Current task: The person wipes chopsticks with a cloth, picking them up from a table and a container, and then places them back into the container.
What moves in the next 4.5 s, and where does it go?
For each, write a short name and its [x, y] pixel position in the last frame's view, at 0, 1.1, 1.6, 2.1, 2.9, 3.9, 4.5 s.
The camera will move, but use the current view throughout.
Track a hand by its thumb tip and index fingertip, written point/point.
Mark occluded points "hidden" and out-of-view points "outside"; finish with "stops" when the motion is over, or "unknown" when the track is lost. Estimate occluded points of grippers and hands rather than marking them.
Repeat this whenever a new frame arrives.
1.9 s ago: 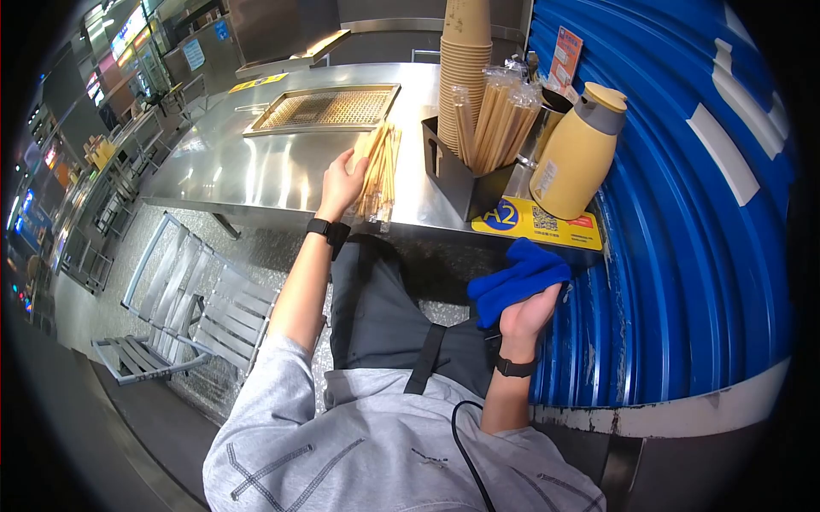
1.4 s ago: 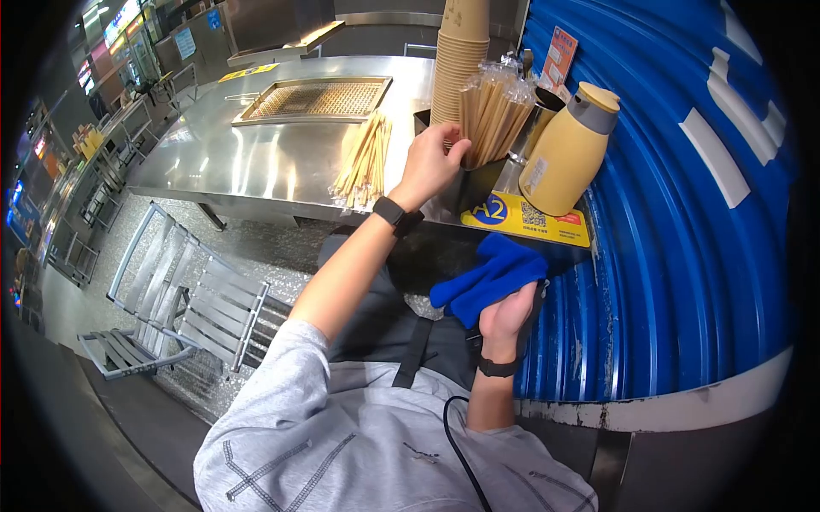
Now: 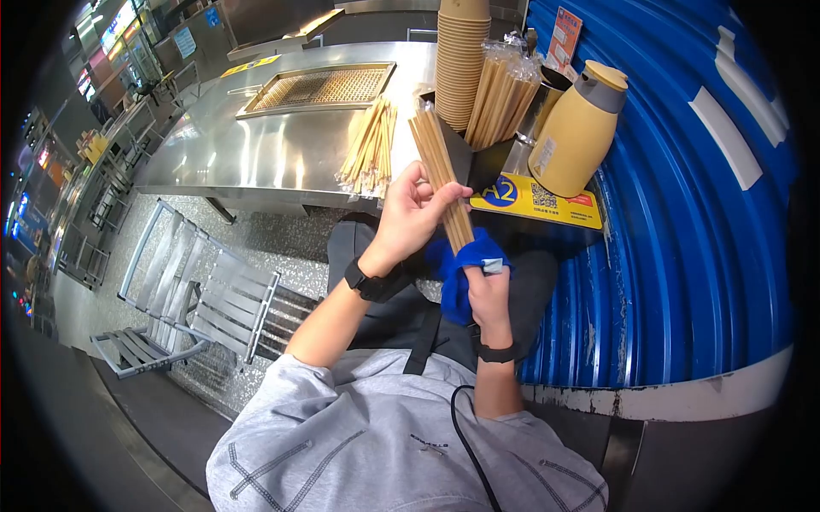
blue cloth: [461, 271] [442, 282] [442, 284] [443, 286] [440, 284] [464, 260] [460, 251]
bunch of wrapped chopsticks: [442, 179] [419, 182] [432, 192] [439, 187] [424, 187] [513, 179] [507, 212]
left hand: [454, 186]/[450, 172] [442, 200]/[452, 208] [453, 220]/[462, 226] [458, 226]/[467, 231] [448, 218]/[459, 221] [444, 244]/[439, 236] [453, 251]/[456, 254]
right hand: [463, 258]/[464, 241] [447, 262]/[441, 258] [450, 256]/[443, 254] [451, 255]/[447, 259] [448, 251]/[442, 251] [480, 236]/[480, 229] [474, 249]/[469, 233]

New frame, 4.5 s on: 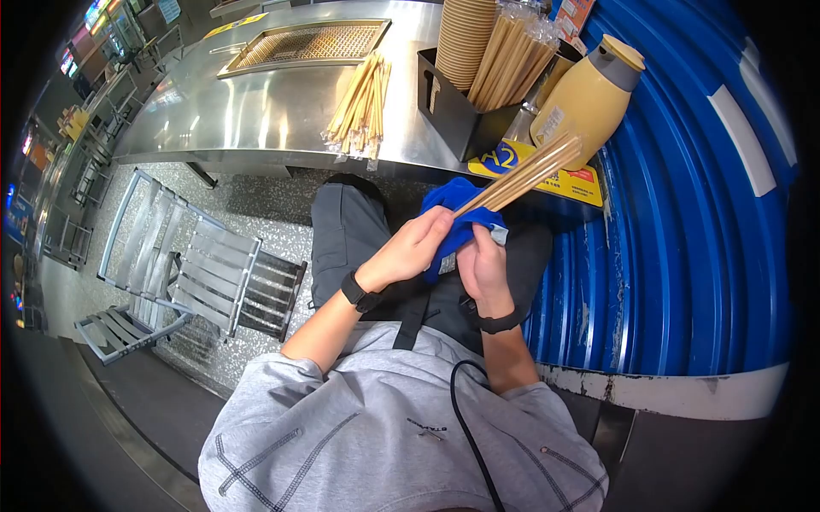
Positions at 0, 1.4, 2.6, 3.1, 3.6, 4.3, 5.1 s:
blue cloth: [459, 220] [466, 233] [467, 223] [528, 190] [475, 218] [462, 215] [424, 207]
bunch of wrapped chopsticks: [512, 182] [508, 195] [517, 193] [490, 223] [491, 222] [507, 192] [375, 175]
left hand: [452, 221]/[455, 223] [448, 241]/[446, 254] [450, 236]/[451, 257] [440, 240]/[434, 269] [458, 261]/[433, 279] [460, 245]/[441, 276] [380, 163]/[389, 169]
right hand: [473, 219]/[469, 201] [473, 218]/[476, 209] [481, 210]/[474, 203] [557, 181]/[540, 167] [518, 189]/[511, 187] [502, 182]/[494, 185] [420, 228]/[414, 213]

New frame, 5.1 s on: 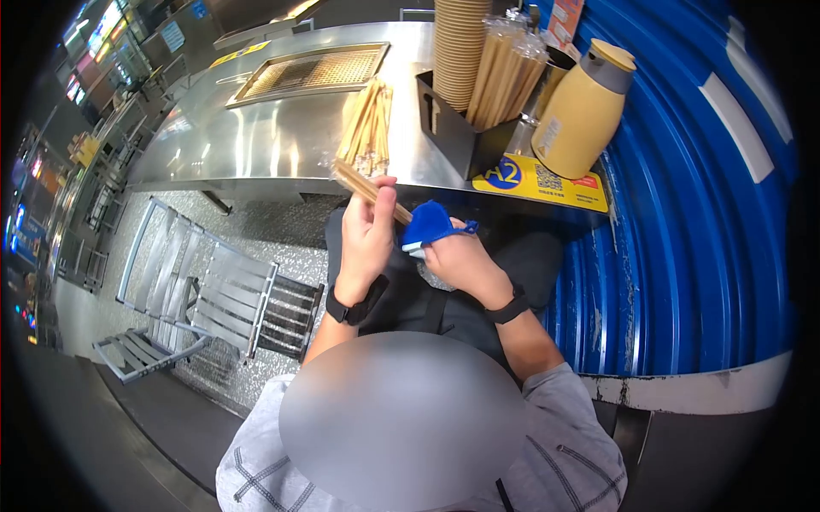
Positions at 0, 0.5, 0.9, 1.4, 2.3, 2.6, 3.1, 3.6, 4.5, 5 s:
blue cloth: [430, 227] [444, 254] [439, 262] [435, 266] [433, 267] [443, 287] [439, 282] [461, 232] [462, 252] [470, 247]
bunch of wrapped chopsticks: [382, 200] [379, 212] [385, 217] [381, 216] [385, 217] [376, 226] [411, 220] [518, 183] [508, 219] [504, 217]
left hand: [384, 189]/[394, 193] [362, 194]/[379, 202] [372, 198]/[390, 201] [380, 199]/[384, 208] [393, 202]/[395, 206] [361, 197]/[365, 202] [427, 217]/[426, 212] [446, 256]/[444, 248] [449, 257]/[441, 273] [444, 256]/[437, 273]
right hand: [428, 247]/[422, 233] [442, 257]/[435, 251] [435, 261]/[431, 254] [429, 259]/[427, 258] [424, 265]/[426, 262] [441, 283]/[441, 278] [431, 279]/[426, 267] [480, 225]/[476, 213] [481, 230]/[484, 219] [483, 225]/[486, 213]

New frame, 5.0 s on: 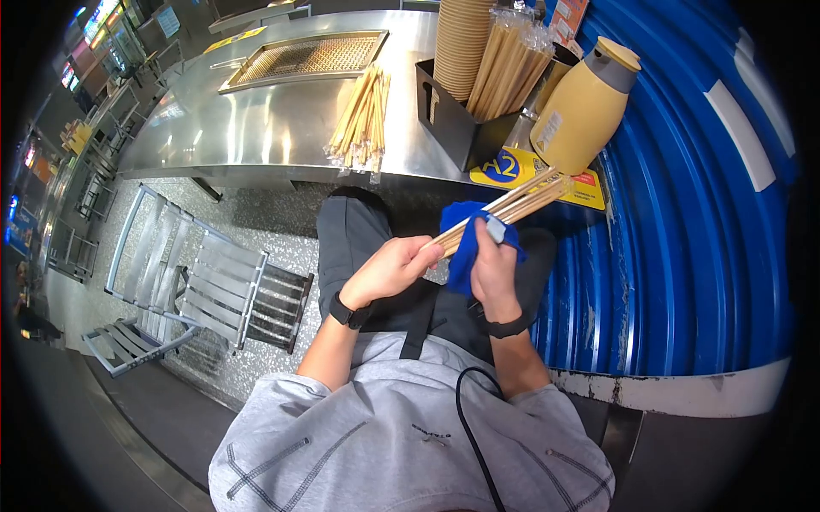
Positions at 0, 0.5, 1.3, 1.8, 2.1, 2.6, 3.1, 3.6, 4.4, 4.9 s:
blue cloth: [466, 241] [527, 212] [509, 234] [501, 242] [508, 237] [500, 237] [461, 256] [453, 258] [444, 261] [459, 257]
bunch of wrapped chopsticks: [502, 211] [428, 177] [357, 97] hidden hidden hidden hidden hidden hidden hidden
bunch of wrapped chopsticks: hidden hidden hidden [505, 55] [497, 51] [413, 40] [426, 165] [413, 162] [415, 168] [445, 166]
left hand: [440, 249]/[432, 267] [364, 226]/[368, 243] [353, 108]/[337, 96] [514, 91]/[494, 76] [505, 70]/[490, 60] [390, 13]/[370, 7] [427, 141]/[419, 123] [433, 178]/[440, 166] [430, 182]/[441, 179] [455, 220]/[466, 217]
right hand: [480, 219]/[484, 206] [585, 202]/[561, 169] [560, 227]/[530, 198] [561, 235]/[529, 205] [553, 233]/[520, 203] [544, 233]/[513, 202] [489, 228]/[482, 218] [458, 236]/[459, 228] [442, 244]/[440, 234] [449, 239]/[447, 224]

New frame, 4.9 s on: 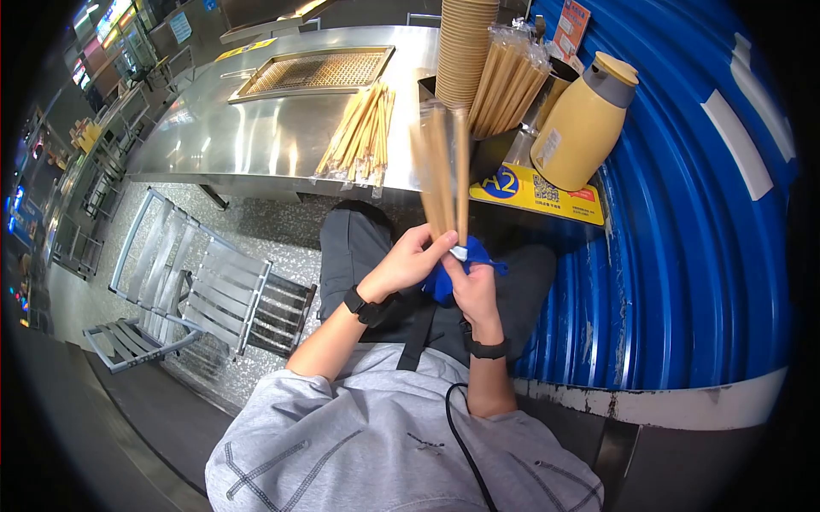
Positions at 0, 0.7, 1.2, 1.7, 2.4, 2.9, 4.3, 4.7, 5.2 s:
blue cloth: [456, 270] [489, 250] [477, 248] [475, 263] [515, 246] [495, 253] [432, 271] stops
bunch of wrapped chopsticks: [443, 182] [433, 192] [439, 174] [498, 210] [439, 211] [443, 208] [361, 170] [360, 169] [353, 176]
left hand: [452, 235]/[463, 232] [437, 230]/[443, 244] [436, 213]/[440, 230] [463, 246]/[460, 250] [421, 251]/[411, 268] [430, 251]/[420, 268] [396, 198]/[402, 207] [393, 195]/[400, 206] [385, 197]/[390, 204]
right hand: [446, 253]/[445, 239] [519, 305]/[506, 226] [482, 271]/[481, 256] [471, 252]/[470, 245] [543, 229]/[535, 224] [556, 227]/[538, 211] [429, 267]/[424, 253] [431, 261]/[424, 259] [433, 264]/[424, 263]

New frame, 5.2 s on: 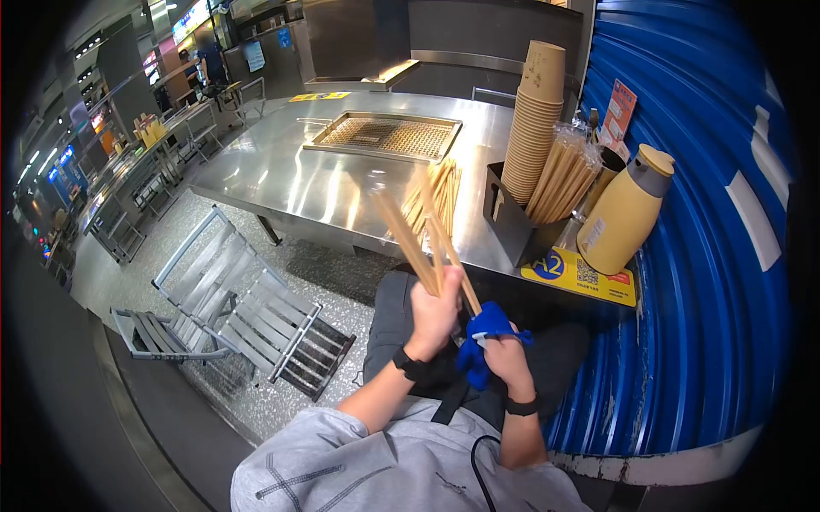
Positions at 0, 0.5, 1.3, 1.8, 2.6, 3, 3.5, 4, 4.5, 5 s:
blue cloth: [483, 339] [483, 340] [490, 346] [495, 343] [512, 331] [534, 325] [528, 320] [531, 327] [512, 317] [502, 323]
bunch of wrapped chopsticks: [428, 246] [431, 237] [425, 166] [437, 161] [520, 295] [508, 313] [506, 304] [522, 313] [517, 251] [521, 270]
left hand: [454, 268]/[457, 275] [460, 274]/[463, 275] [435, 212]/[416, 212] [436, 195]/[442, 200] [494, 333]/[496, 333] [480, 336]/[484, 336] [472, 329]/[475, 336] [499, 341]/[503, 333] [493, 316]/[496, 307] [497, 323]/[496, 314]
right hand: [484, 331]/[476, 329] [488, 327]/[480, 329] [498, 328]/[489, 329] [508, 329]/[500, 327] [507, 318]/[508, 314] [572, 314]/[561, 302] [584, 308]/[571, 292] [572, 311]/[560, 295] [537, 314]/[524, 299] [507, 322]/[505, 311]

